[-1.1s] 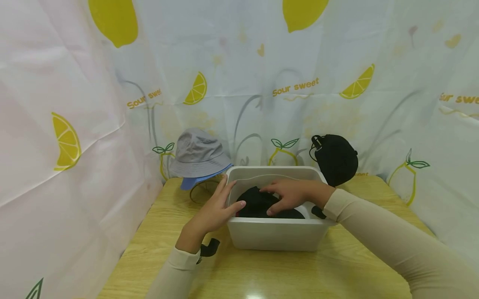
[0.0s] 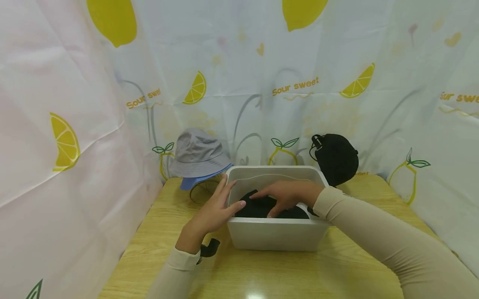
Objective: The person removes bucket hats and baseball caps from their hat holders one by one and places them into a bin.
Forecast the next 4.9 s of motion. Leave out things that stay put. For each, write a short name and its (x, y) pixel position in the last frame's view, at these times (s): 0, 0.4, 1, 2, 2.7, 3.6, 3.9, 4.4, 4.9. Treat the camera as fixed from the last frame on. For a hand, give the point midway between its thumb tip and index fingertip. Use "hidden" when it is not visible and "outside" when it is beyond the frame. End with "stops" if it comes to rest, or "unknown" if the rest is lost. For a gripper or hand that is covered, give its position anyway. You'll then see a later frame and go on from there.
right hand: (255, 209) (255, 210) (254, 212) (256, 208) (264, 188) (292, 149) (301, 143) (313, 142) (322, 141)

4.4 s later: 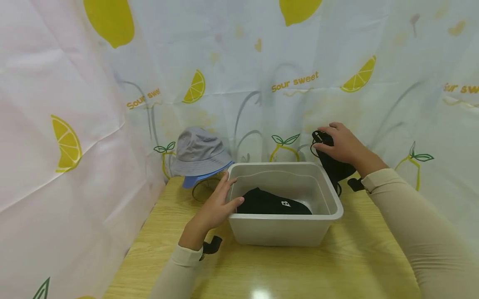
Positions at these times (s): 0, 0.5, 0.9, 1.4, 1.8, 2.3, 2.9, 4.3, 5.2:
black baseball cap with back strap: (335, 155) (334, 155) (334, 154) (334, 153) (335, 153) (336, 153) (336, 154) (346, 141) (341, 128)
right hand: (313, 138) (322, 137) (328, 137) (335, 139) (341, 141) (344, 142) (347, 140) (356, 118) (350, 102)

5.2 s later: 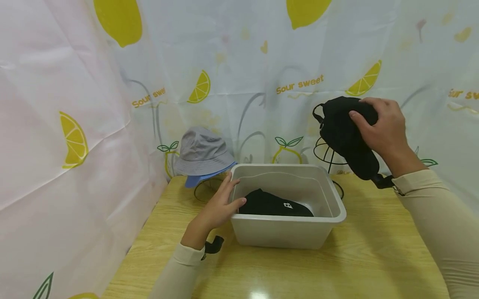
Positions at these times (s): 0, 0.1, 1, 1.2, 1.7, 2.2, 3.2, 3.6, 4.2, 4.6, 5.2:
black baseball cap with back strap: (347, 130) (345, 129) (323, 130) (318, 132) (306, 140) (298, 148) (283, 170) (280, 181) (276, 189) (274, 192) (271, 196)
right hand: (355, 106) (353, 104) (328, 106) (322, 109) (311, 118) (301, 125) (278, 150) (271, 160) (264, 169) (260, 172) (256, 177)

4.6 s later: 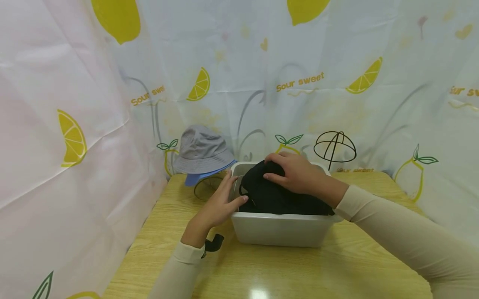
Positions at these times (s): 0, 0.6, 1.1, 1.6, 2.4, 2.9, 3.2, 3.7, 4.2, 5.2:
black baseball cap with back strap: (274, 190) (271, 194) (268, 197) (267, 200) (269, 202) (265, 204) (263, 205) (260, 206) (261, 207) (273, 203)
right hand: (260, 170) (257, 176) (257, 183) (256, 190) (258, 200) (255, 206) (254, 208) (253, 211) (252, 211) (259, 196)

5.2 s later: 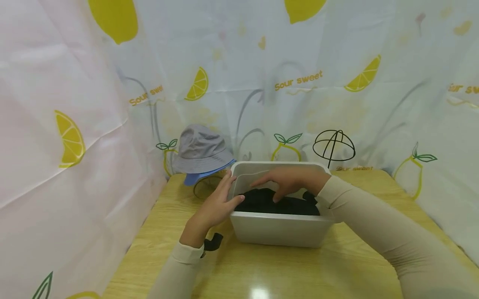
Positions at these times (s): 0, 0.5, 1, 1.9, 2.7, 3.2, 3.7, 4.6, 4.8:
left hand: (236, 185) (236, 186) (236, 186) (235, 185) (235, 186) (233, 186) (232, 185) (225, 169) (222, 162)
right hand: (258, 195) (273, 180) (299, 178) (314, 182) (310, 189) (307, 191) stops

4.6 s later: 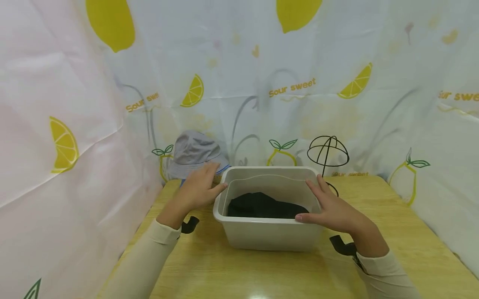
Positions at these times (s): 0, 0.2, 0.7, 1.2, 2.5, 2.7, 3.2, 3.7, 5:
grey bucket hat: (196, 153) (196, 153) (196, 153) (201, 154) (202, 155) (202, 155) (203, 156) (203, 156) (203, 143)
left hand: (219, 173) (216, 167) (213, 157) (204, 145) (195, 134) (199, 139) (200, 141) (194, 138) (186, 117)

